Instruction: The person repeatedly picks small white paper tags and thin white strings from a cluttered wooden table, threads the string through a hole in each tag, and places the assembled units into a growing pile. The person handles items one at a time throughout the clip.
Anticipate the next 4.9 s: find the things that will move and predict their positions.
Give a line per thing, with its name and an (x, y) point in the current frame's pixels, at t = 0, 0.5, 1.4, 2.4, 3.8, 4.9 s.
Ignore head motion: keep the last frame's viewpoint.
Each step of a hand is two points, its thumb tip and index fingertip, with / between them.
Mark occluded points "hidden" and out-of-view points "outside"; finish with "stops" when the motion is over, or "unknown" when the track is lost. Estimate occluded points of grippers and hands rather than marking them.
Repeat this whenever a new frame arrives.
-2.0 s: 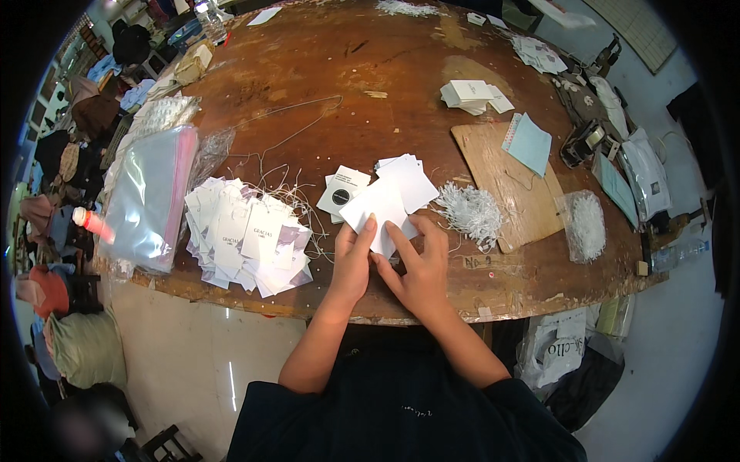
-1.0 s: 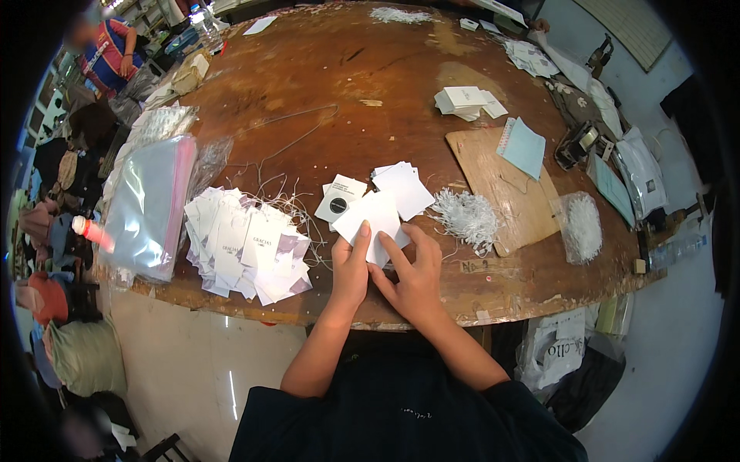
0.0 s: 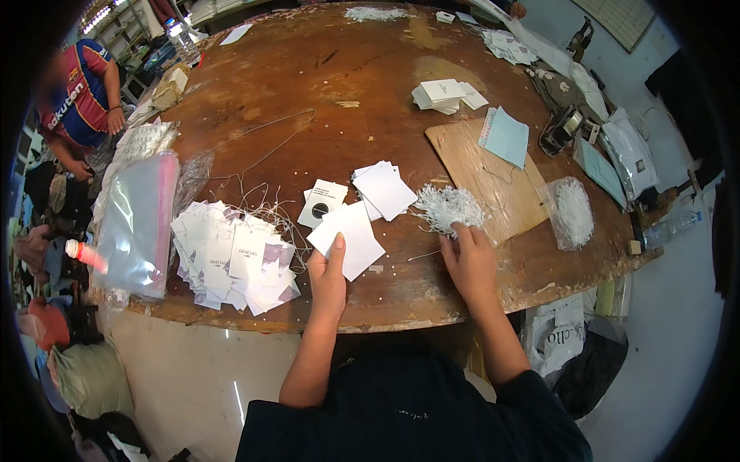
pair of white paper tags: (348, 239) (365, 239) (402, 248) (404, 247) (413, 271) (403, 256)
thin white string: hidden hidden (452, 244) (489, 223) (443, 254) (422, 228)
left hand: (339, 236)/(344, 226) (352, 234)/(363, 225) (391, 242)/(396, 236) (393, 242)/(398, 237) (405, 263)/(413, 260) (397, 252)/(400, 246)
right hand: (444, 242)/(453, 231) (458, 226)/(463, 225) (458, 239)/(464, 245) (496, 214)/(491, 230) (455, 246)/(434, 243) (426, 239)/(428, 241)

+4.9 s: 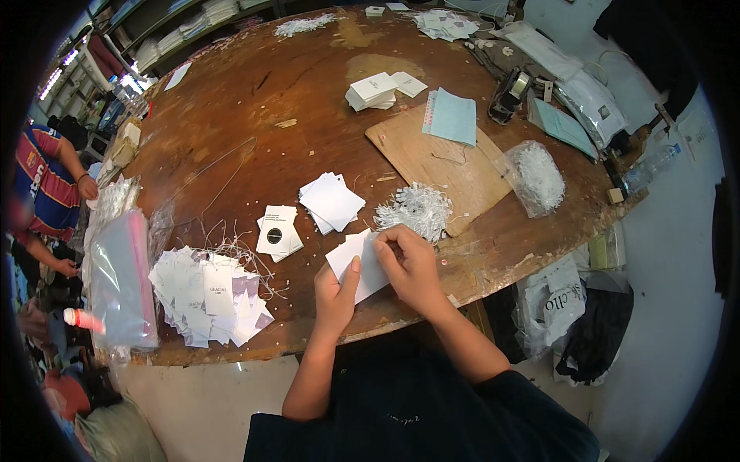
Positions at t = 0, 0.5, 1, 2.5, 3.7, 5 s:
pair of white paper tags: (358, 263) (357, 264) (344, 253) (220, 302) stops
tag with black round logo: (276, 231) (276, 231) (276, 231) (276, 226) (303, 232) (290, 240)
white paper tag: (334, 201) (334, 201) (334, 201) (333, 196) (327, 231) (315, 241)
left hand: (354, 260)/(359, 253) (357, 261)/(358, 251) (351, 274)/(358, 261) (288, 230)/(260, 211) (310, 235)/(320, 217) (297, 239)/(299, 221)
right hand: (378, 242)/(381, 243) (375, 243)/(378, 240) (369, 245)/(365, 253) (340, 225)/(350, 205) (337, 271)/(341, 242) (374, 228)/(381, 213)

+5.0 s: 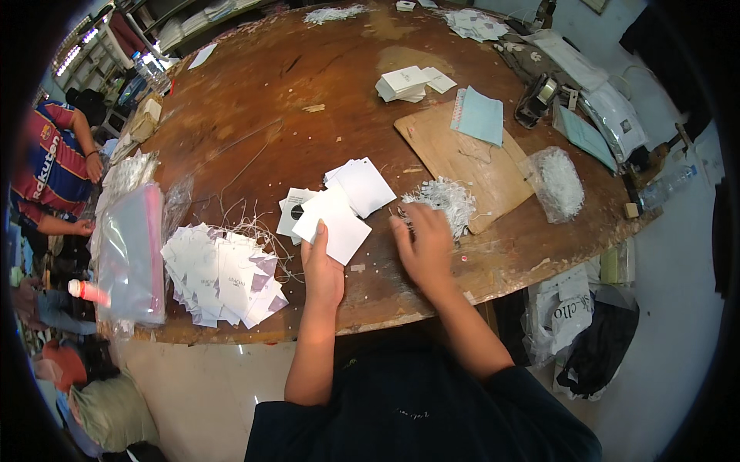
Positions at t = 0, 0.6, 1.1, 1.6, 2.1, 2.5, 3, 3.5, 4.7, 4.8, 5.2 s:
tag with black round logo: (312, 223) (328, 223) (359, 235) (389, 234) (365, 236) (364, 236) (384, 230) (323, 254) (221, 274) stops
white paper tag: (339, 226) (352, 231) (383, 247) (375, 254) (378, 247) (376, 247) (383, 238) (328, 270) hidden hidden hidden
thin white string: (404, 216) (474, 174) (406, 214) (441, 197) (392, 216) (389, 215) (392, 217) (378, 223) hidden hidden hidden
white paper tag: (365, 187) (365, 187) (365, 187) (365, 187) (365, 187) (365, 187) (365, 187) (365, 187) (365, 181) (366, 179) (364, 168)
left hand: (319, 223)/(322, 206) (333, 224)/(338, 209) (366, 240)/(378, 220) (372, 244)/(383, 235) (369, 239)/(374, 227) (370, 240)/(373, 226) (381, 250)/(384, 231) (329, 278)/(332, 271) (306, 219)/(281, 207) (304, 218)/(280, 203) (301, 205)/(292, 196)
right hand: (398, 219)/(406, 204) (482, 165)/(476, 169) (411, 207)/(416, 213) (450, 178)/(444, 191) (397, 220)/(393, 216) (389, 225)/(392, 222) (393, 223)/(392, 225) (394, 195)/(402, 211) (365, 220)/(379, 199) (368, 216)/(380, 197) (374, 207)/(383, 185)

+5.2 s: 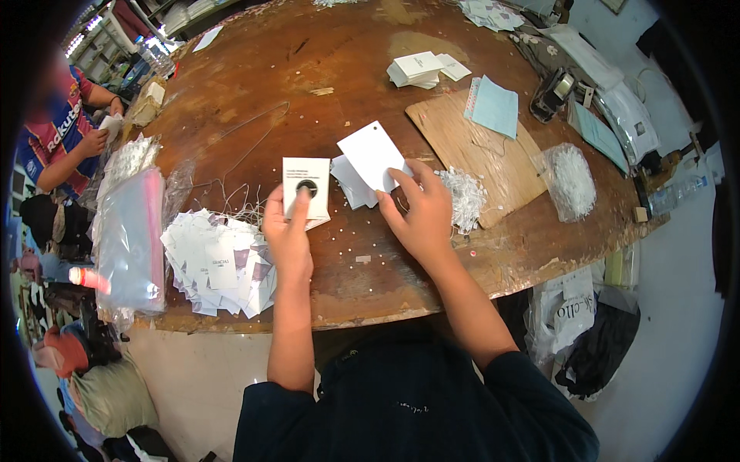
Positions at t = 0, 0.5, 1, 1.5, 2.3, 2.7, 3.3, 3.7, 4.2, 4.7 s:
tag with black round logo: (305, 188) (341, 200) (336, 207) (334, 205) (340, 209) (344, 210) (347, 212) (349, 212) (396, 223) (402, 229)
white paper tag: (375, 157) (362, 209) (365, 216) (364, 216) (371, 225) (374, 224) (376, 225) (378, 226) (376, 243) (378, 249)
thin white string: hidden hidden hidden hidden (487, 178) (478, 177) (485, 164) (475, 174) (414, 207) (410, 200)
left hand: (306, 192)/(297, 182) (334, 210)/(348, 188) (344, 206)/(355, 197) (339, 207)/(355, 199) (347, 210)/(359, 203) (353, 212)/(366, 205) (357, 212)/(369, 207) (360, 215)/(373, 208) (364, 230)/(379, 220) (371, 236)/(383, 230)
right hand: (382, 197)/(393, 174) (374, 251)/(377, 218) (372, 258)/(374, 224) (370, 258)/(373, 223) (486, 185)/(488, 174) (482, 178)/(480, 171) (517, 161)/(511, 148) (489, 171)/(483, 157) (417, 205)/(380, 206) (411, 199)/(374, 204)

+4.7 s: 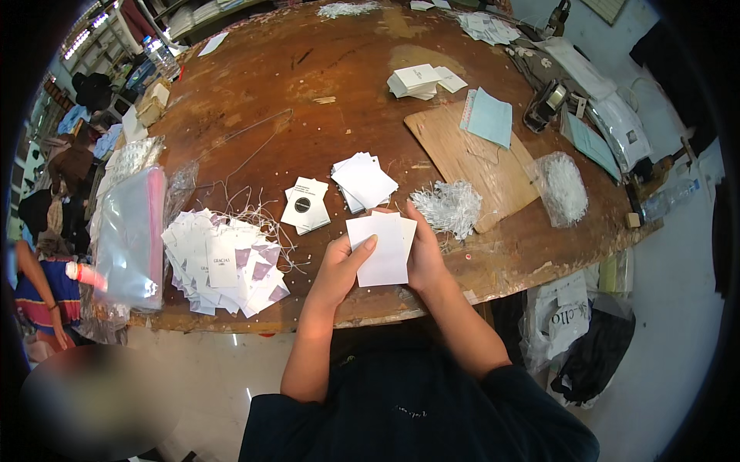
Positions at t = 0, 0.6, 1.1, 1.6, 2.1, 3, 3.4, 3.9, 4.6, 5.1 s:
tag with black round logo: (400, 231) (387, 224) (373, 220) (370, 229) (352, 231) (210, 264) stops
white paper tag: (377, 251) (370, 248) (369, 246) (367, 239) (363, 255) hidden hidden hidden hidden hidden
thin white string: (408, 204) (433, 179) (392, 212) (386, 208) (383, 217) hidden hidden hidden hidden hidden
tag with black round logo: (303, 202) (303, 202) (303, 202) (303, 202) (303, 202) (306, 204) (304, 201) (303, 204) (321, 179) (326, 190)
white paper tag: (368, 180) (368, 180) (368, 180) (368, 180) (368, 180) (364, 183) (365, 179) (365, 180) (357, 171) (336, 190)
left hand: (370, 238)/(382, 233) (364, 235)/(372, 230) (362, 235)/(368, 227) (369, 245)/(366, 230) (367, 261)/(378, 249) (318, 216)/(296, 205) (316, 216)/(291, 204) (304, 206)/(284, 187) (307, 193)/(288, 177) (335, 209)/(338, 187)
right hand: (409, 204)/(373, 208) (439, 180)/(434, 171) (394, 215)/(397, 212) (385, 221)/(386, 219) (379, 221)/(380, 230) (368, 211)/(380, 192) (369, 208)/(380, 189) (369, 205)/(380, 188) (371, 200)/(385, 175) (348, 227)/(350, 192)

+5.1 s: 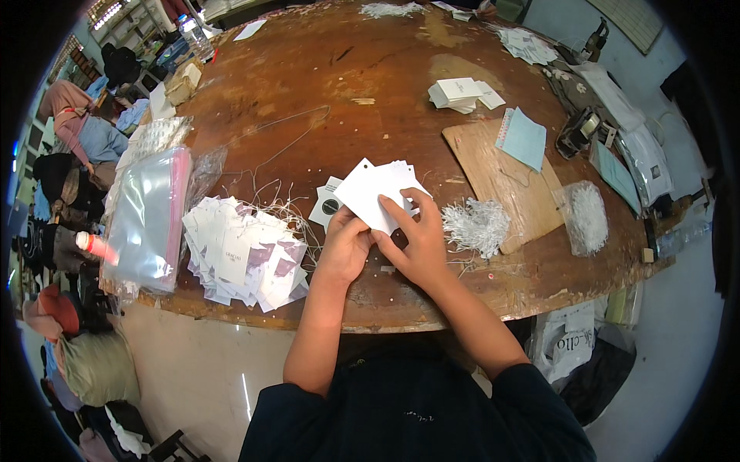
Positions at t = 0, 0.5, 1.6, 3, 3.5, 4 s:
tag with black round logo: (361, 194) (351, 193) (347, 203) (376, 247) (425, 279) (418, 271)
white paper tag: (373, 196) (368, 202) (373, 217) (400, 261) (406, 289) (398, 283)
thin white string: hidden hidden hidden (455, 230) (425, 235) (406, 236)
left hand: (366, 214)/(371, 192) (324, 197)/(354, 178) (346, 206)/(350, 187) (381, 250)/(394, 231) (403, 275)/(416, 262) (395, 272)/(408, 258)
right hand: (378, 234)/(384, 199) (374, 237)/(378, 204) (462, 213)/(472, 195) (472, 209)/(467, 217) (450, 207)/(439, 215) (417, 230)/(411, 247)

